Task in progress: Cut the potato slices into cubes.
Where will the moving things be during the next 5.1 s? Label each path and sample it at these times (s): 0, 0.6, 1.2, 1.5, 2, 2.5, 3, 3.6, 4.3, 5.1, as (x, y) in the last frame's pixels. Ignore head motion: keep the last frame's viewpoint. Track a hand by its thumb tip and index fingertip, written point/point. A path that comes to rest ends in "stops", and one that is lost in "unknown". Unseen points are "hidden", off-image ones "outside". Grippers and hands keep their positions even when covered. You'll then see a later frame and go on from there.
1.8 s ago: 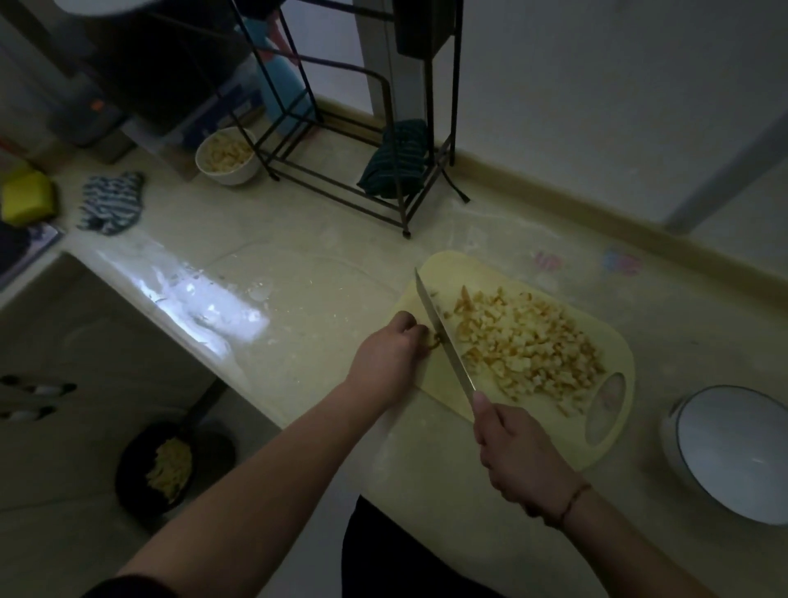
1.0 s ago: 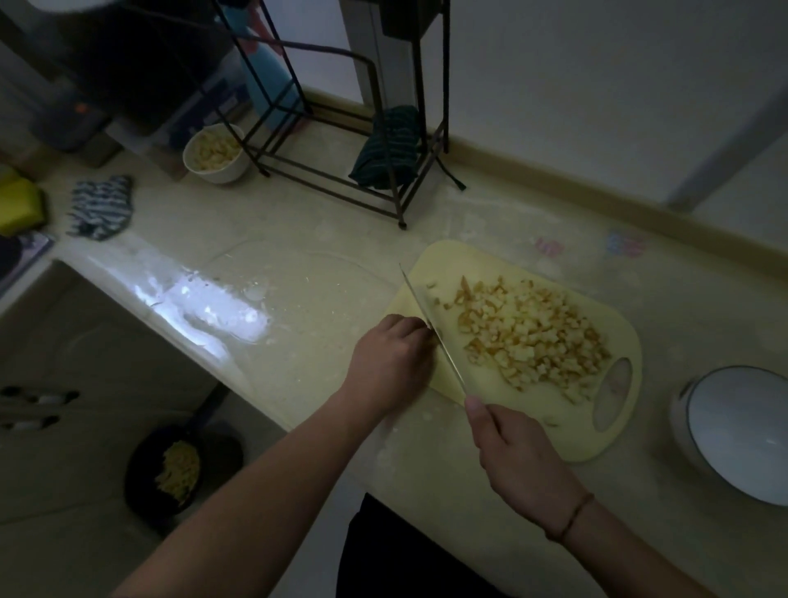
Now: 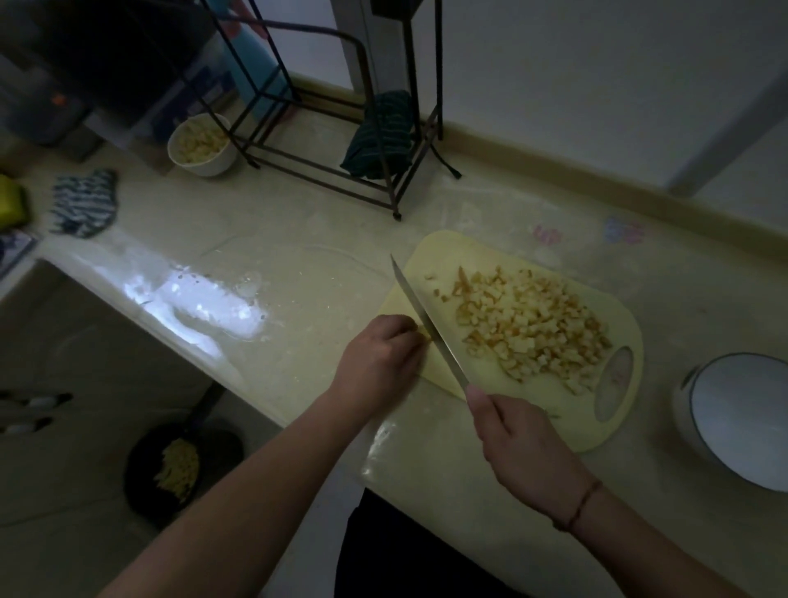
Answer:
steel cleaver with wooden handle: (436, 334) (430, 333) (442, 328) (444, 334) (450, 325) (438, 331) (436, 338) (447, 328) (430, 336) (478, 322)
potato slices: (424, 332) (425, 328) (431, 320) (431, 321) (433, 324) (426, 326) (424, 328) (423, 329) (421, 331) (451, 318)
left hand: (421, 341)/(417, 338) (425, 340)/(429, 333) (422, 339)/(430, 327) (424, 340)/(433, 330) (428, 333)/(431, 328) (419, 340)/(424, 333) (415, 336)/(425, 331) (412, 334)/(418, 334) (407, 342)/(413, 336) (436, 325)/(441, 320)
right hand: (474, 388)/(491, 438) (463, 383)/(488, 433) (482, 381)/(505, 430) (481, 386)/(513, 436) (487, 363)/(506, 414) (479, 384)/(501, 433) (475, 394)/(503, 441) (479, 376)/(500, 428) (468, 391)/(492, 437) (509, 364)/(519, 421)

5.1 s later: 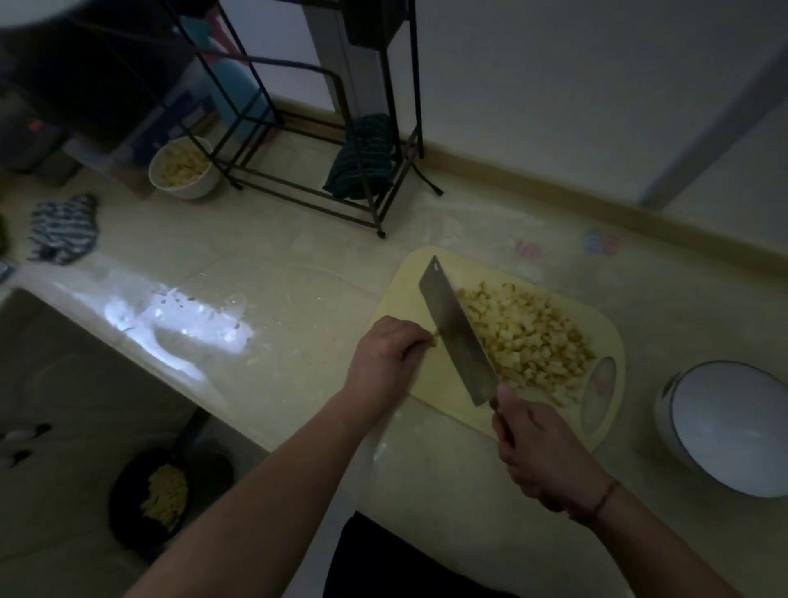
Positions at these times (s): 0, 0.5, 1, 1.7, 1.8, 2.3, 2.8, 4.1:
steel cleaver with wooden handle: (462, 340) (470, 352) (473, 358) (536, 327) (538, 324) (456, 339) (412, 356) (399, 339)
small potato piece: hidden hidden hidden (451, 297) (454, 297) (401, 334) (408, 357) (405, 356)
left hand: (422, 343)/(426, 338) (423, 328)/(426, 315) (475, 361)/(464, 333) (448, 296)/(459, 287) (451, 298)/(460, 289) (395, 328)/(400, 310) (397, 351)/(395, 349) (402, 362)/(406, 362)
right hand: (494, 382)/(506, 439) (495, 404)/(514, 413) (473, 398)/(494, 395) (573, 389)/(571, 445) (572, 386)/(569, 444) (483, 394)/(491, 446) (439, 400)/(459, 454) (423, 379)/(444, 431)

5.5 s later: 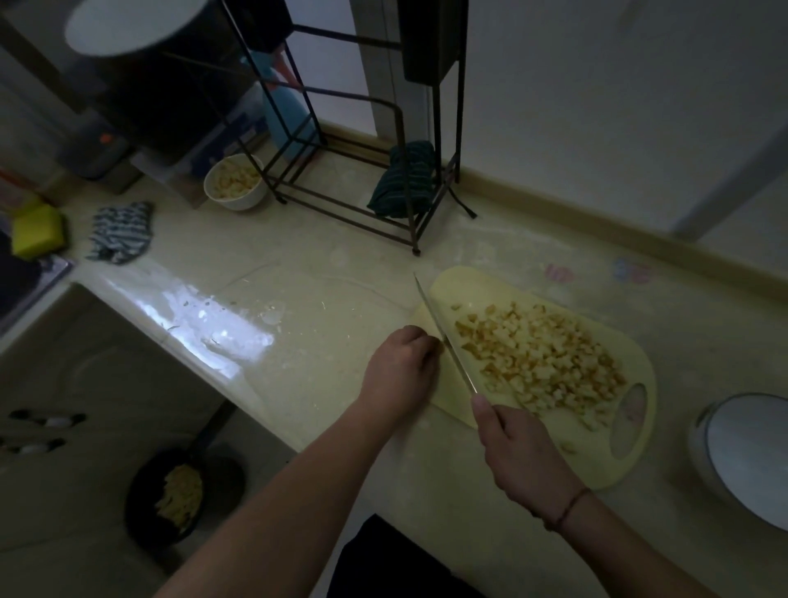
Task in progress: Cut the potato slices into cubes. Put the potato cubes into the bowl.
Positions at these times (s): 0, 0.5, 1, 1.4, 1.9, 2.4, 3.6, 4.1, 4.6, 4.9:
steel cleaver with wooden handle: (452, 348) (446, 363) (452, 350) (443, 369) (476, 354) (514, 387) (669, 424) (700, 444) (668, 448) (654, 446)
small potato piece: (441, 348) (440, 347) (434, 352) (431, 352) (430, 358) (460, 346) hidden hidden hidden hidden
left hand: (433, 351)/(435, 350) (429, 361)/(438, 353) (423, 362)/(426, 354) (421, 363)/(427, 356) (425, 361)/(429, 360) (453, 350)/(461, 350) (561, 376)/(541, 317) (616, 418)/(639, 360) (609, 418)/(614, 381) (596, 411)/(604, 380)
right hand: (476, 393)/(491, 446) (467, 409)/(489, 459) (474, 393)/(489, 444) (471, 421)/(488, 471) (502, 397)/(514, 453) (541, 453)/(554, 495) (664, 501)/(672, 523) (679, 518)/(674, 547) (650, 518)/(643, 551) (635, 517)/(630, 555)

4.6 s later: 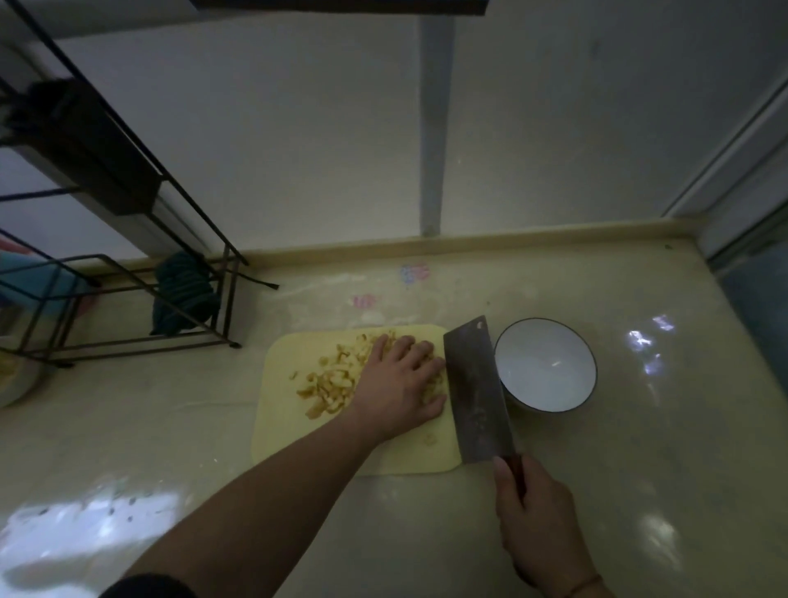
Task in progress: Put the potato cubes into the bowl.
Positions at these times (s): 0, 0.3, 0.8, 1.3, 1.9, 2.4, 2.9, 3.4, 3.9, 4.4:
steel cleaver with wooden handle: (480, 398) (474, 402) (452, 405) (442, 410) (455, 427) (462, 439) (506, 426) (615, 434) (589, 412) (597, 402)
pile of potato cubes: (351, 376) (351, 376) (379, 377) (397, 376) (421, 384) (430, 394) (475, 378) (600, 375) (573, 365) (571, 353)
left hand: (444, 397)/(439, 363) (434, 397)/(431, 367) (434, 386)/(422, 336) (440, 378)/(430, 342) (453, 382)/(447, 364) (451, 389)/(445, 376) (488, 363)/(483, 351) (601, 366)/(594, 372) (577, 365)/(562, 385) (589, 359)/(585, 333)
right hand: (494, 460)/(500, 491) (488, 465)/(497, 499) (465, 457)/(470, 492) (449, 449)/(453, 483) (467, 462)/(467, 495) (477, 473)/(479, 508) (532, 463)/(534, 504) (652, 453)/(652, 501) (622, 434)/(627, 480) (630, 424)/(637, 466)

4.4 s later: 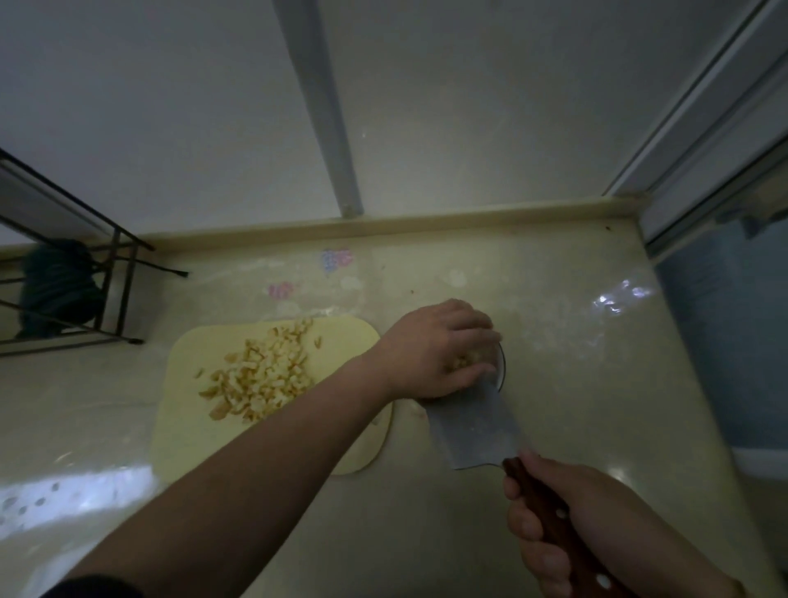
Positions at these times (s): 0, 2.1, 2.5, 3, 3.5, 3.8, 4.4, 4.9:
steel cleaver with wooden handle: (475, 422) (378, 405) (354, 383) (316, 403) (321, 414) (328, 431) (496, 457) (478, 436)
pile of potato cubes: (464, 361) (446, 365) (446, 365) (446, 365) (446, 365) (446, 365) (451, 383) (455, 397)
left hand: (492, 362)/(496, 332) (306, 350)/(300, 323) (282, 370)/(269, 333) (316, 379)/(295, 333) (313, 369)/(312, 333) (331, 374)/(321, 337) (519, 366)/(481, 370) (507, 353)/(478, 378)
right hand: (505, 446)/(502, 495) (398, 480)/(407, 499) (367, 439)/(372, 479) (323, 452)/(331, 491) (331, 460)/(328, 496) (337, 470)/(334, 508) (526, 479)/(512, 532) (510, 445)/(505, 496)

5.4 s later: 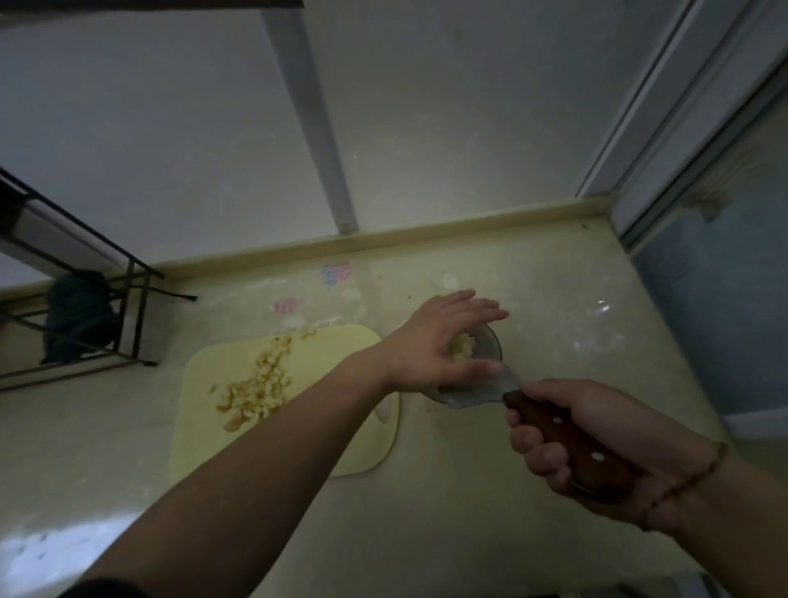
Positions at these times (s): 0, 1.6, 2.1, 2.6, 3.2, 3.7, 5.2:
steel cleaver with wooden handle: (478, 385) (496, 417) hidden hidden (347, 376) (320, 407) (422, 442)
left hand: (501, 361)/(504, 309) (492, 351)/(484, 294) unknown
right hand: (512, 390)/(510, 418) (551, 434)/(554, 480) unknown

